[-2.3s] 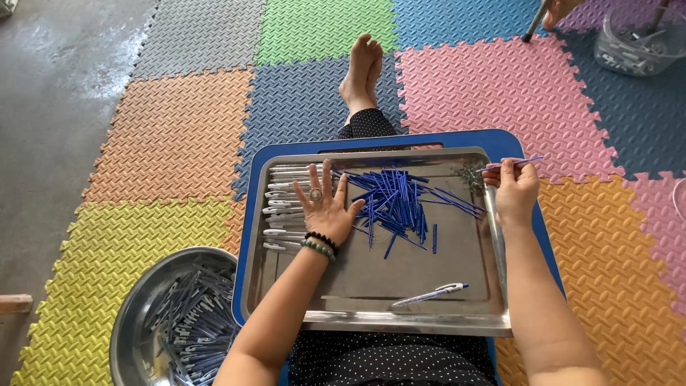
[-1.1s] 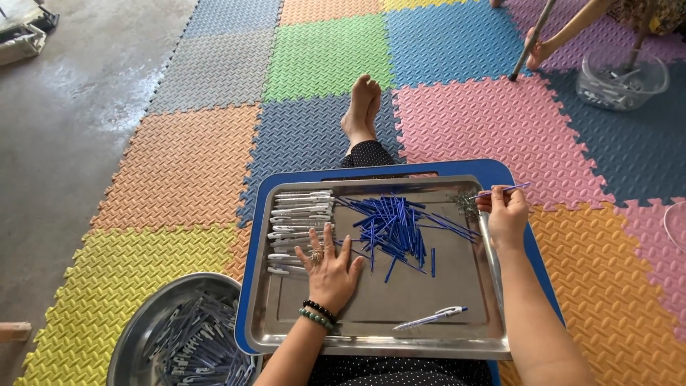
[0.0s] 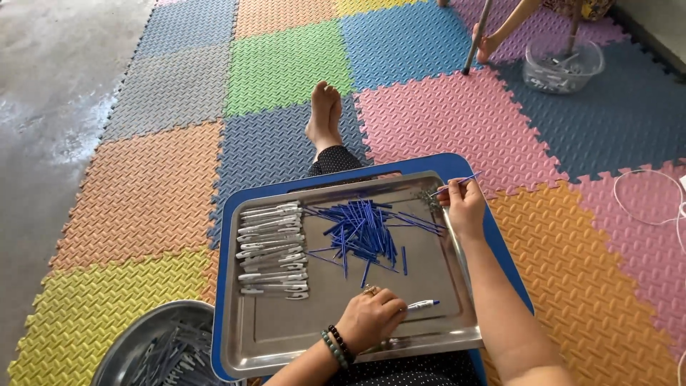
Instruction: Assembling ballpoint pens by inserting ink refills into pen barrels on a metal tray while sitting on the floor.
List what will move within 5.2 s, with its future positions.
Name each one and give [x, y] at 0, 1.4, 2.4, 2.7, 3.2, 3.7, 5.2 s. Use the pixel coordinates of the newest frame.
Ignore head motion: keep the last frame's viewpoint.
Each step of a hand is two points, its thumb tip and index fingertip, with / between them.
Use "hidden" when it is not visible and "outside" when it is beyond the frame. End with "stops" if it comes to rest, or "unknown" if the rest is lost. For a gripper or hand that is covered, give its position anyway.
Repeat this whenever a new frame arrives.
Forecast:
white and clear pen: [408, 308] [352, 260] [352, 263] [352, 262] [352, 265] [361, 286] [358, 294]
blue ink refill: [454, 184] [372, 233] [373, 243] [365, 257] [366, 224] hidden hidden
left hand: [406, 309]/[403, 307] [349, 261]/[348, 240] [348, 261]/[345, 239] [348, 261]/[345, 241] [346, 262]/[347, 241] [359, 281]/[365, 260] [357, 278]/[362, 261]
right hand: [452, 182]/[449, 184] [352, 246]/[355, 241] [348, 254]/[355, 250] [348, 258]/[347, 254] [364, 249]/[368, 216] [361, 237]/[363, 246] [378, 223]/[374, 227]

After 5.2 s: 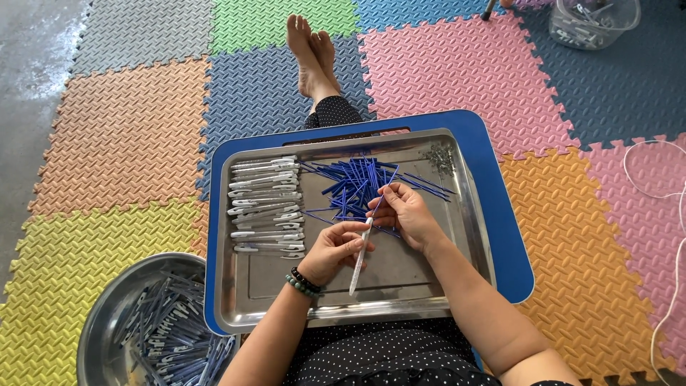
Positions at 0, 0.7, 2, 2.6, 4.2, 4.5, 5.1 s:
white and clear pen: [360, 257] [361, 257] [267, 229] hidden hidden hidden hidden
blue ink refill: [384, 193] [468, 137] [486, 144] [483, 144] [489, 140] [493, 139] [495, 141]
left hand: [361, 242]/[367, 224] [362, 241]/[366, 226] [252, 217]/[244, 212] [293, 232]/[279, 204] unknown
right hand: [388, 186]/[383, 190] [455, 141]/[463, 138] [471, 146]/[475, 147] [469, 147]/[474, 147] [474, 144]/[478, 145] [478, 144]/[482, 145] [480, 146]/[485, 147]

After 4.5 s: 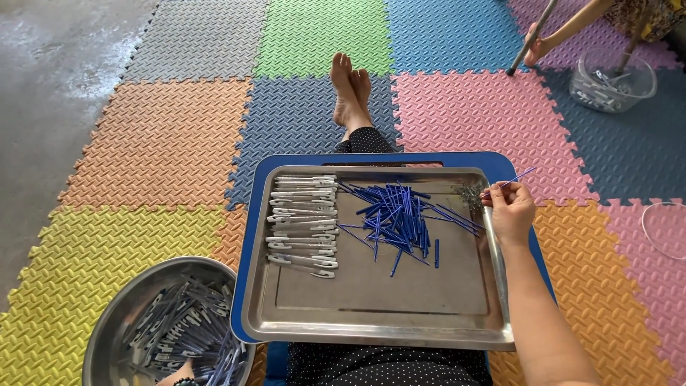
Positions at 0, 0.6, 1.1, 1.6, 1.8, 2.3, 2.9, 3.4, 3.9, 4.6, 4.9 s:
white and clear pen: hidden hidden hidden hidden hidden hidden [365, 288] [354, 290] [374, 245] stops
blue ink refill: [510, 181] [513, 183] [509, 189] [507, 181] [508, 184] [506, 180] [506, 182] [505, 179] [490, 182] [407, 232] [407, 237]
bunch of pens: hidden hidden outside [66, 314] [250, 244] [404, 285] hidden hidden hidden hidden hidden
right hand: [496, 184]/[500, 185] [499, 187]/[502, 187] [493, 195]/[497, 194] [492, 188]/[496, 187] [493, 187]/[496, 189] [491, 184]/[494, 186] [490, 184]/[494, 186] [490, 183]/[493, 186] [478, 186]/[478, 188] [388, 238]/[389, 235] [381, 242]/[384, 239]

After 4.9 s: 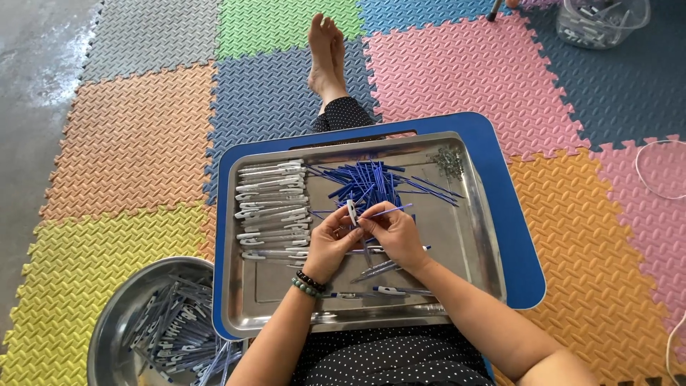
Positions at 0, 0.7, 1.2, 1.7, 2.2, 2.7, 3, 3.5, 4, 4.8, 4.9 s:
white and clear pen: [357, 226] [359, 228] [357, 231] [367, 255] [363, 261] [360, 253] [359, 259] [335, 238] [328, 239] [335, 219] hidden
blue ink refill: [386, 212] [382, 225] [394, 195] [394, 200] [433, 181] hidden hidden hidden hidden hidden hidden
blue ink refill: hidden hidden hidden hidden hidden hidden [373, 214] [370, 226] [409, 191] [480, 142] [479, 143]
left hand: [361, 231]/[350, 203] [364, 234]/[349, 206] [360, 232]/[352, 206] [370, 257]/[375, 231] [364, 266]/[372, 225] [362, 252]/[361, 212] [361, 248]/[363, 223] [339, 223]/[348, 226] [335, 220]/[344, 222] [327, 207]/[311, 181] [302, 201]/[286, 182]
right hand: [360, 220]/[363, 217] [357, 223]/[358, 220] [376, 213]/[374, 198] [374, 203]/[376, 215] [417, 174]/[411, 186] [376, 199]/[366, 211] [376, 203]/[372, 206] [366, 216]/[366, 219] [398, 190]/[400, 182] [467, 148]/[462, 154] [467, 149]/[463, 155]

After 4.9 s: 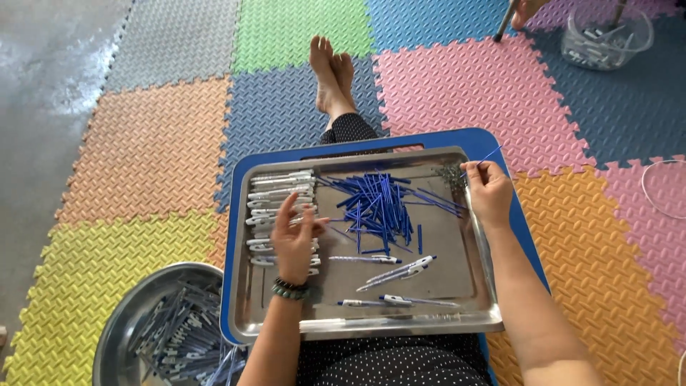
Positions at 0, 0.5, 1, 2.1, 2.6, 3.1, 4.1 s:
white and clear pen: [394, 274] [394, 274] [401, 282] [398, 271] [365, 218] [358, 232] [363, 238]
blue ink refill: [482, 159] [485, 159] [488, 161] [484, 161] [448, 162] [399, 211] [390, 220]
left hand: [308, 210]/[294, 191] [267, 224]/[261, 225] [382, 292]/[381, 285] [380, 275]/[380, 270] [367, 236]/[362, 208] [365, 240]/[359, 215] [368, 241]/[354, 214]
right hand: [471, 164]/[467, 170] [475, 164]/[471, 169] [474, 167]/[469, 169] [471, 167]/[466, 171] [431, 170]/[428, 174] [377, 216]/[380, 212] [363, 228]/[368, 222]

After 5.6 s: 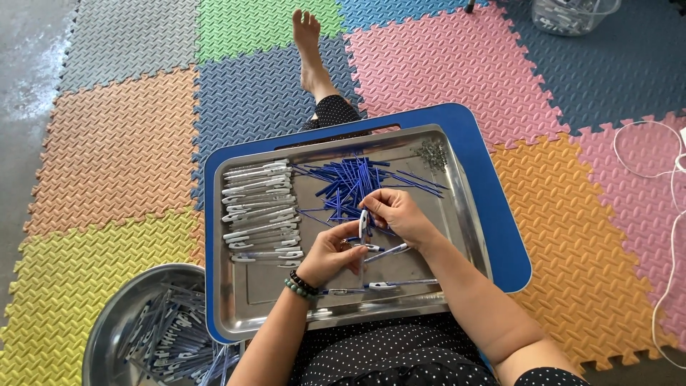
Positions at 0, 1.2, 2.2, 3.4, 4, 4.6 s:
white and clear pen: [361, 238] [363, 241] [362, 243] [320, 244] [322, 251] [335, 253]
blue ink refill: hidden hidden hidden [356, 217] [365, 202] [463, 139]
left hand: [366, 249]/[364, 222] [365, 251]/[366, 225] [364, 251]/[366, 225] [324, 227]/[333, 225] [329, 231]/[334, 228] [339, 232]/[343, 227]
right hand: [364, 195]/[365, 207] [368, 192]/[371, 204] [373, 193]/[367, 181] [359, 205]/[355, 207] [370, 196]/[360, 198] [456, 138]/[454, 141]

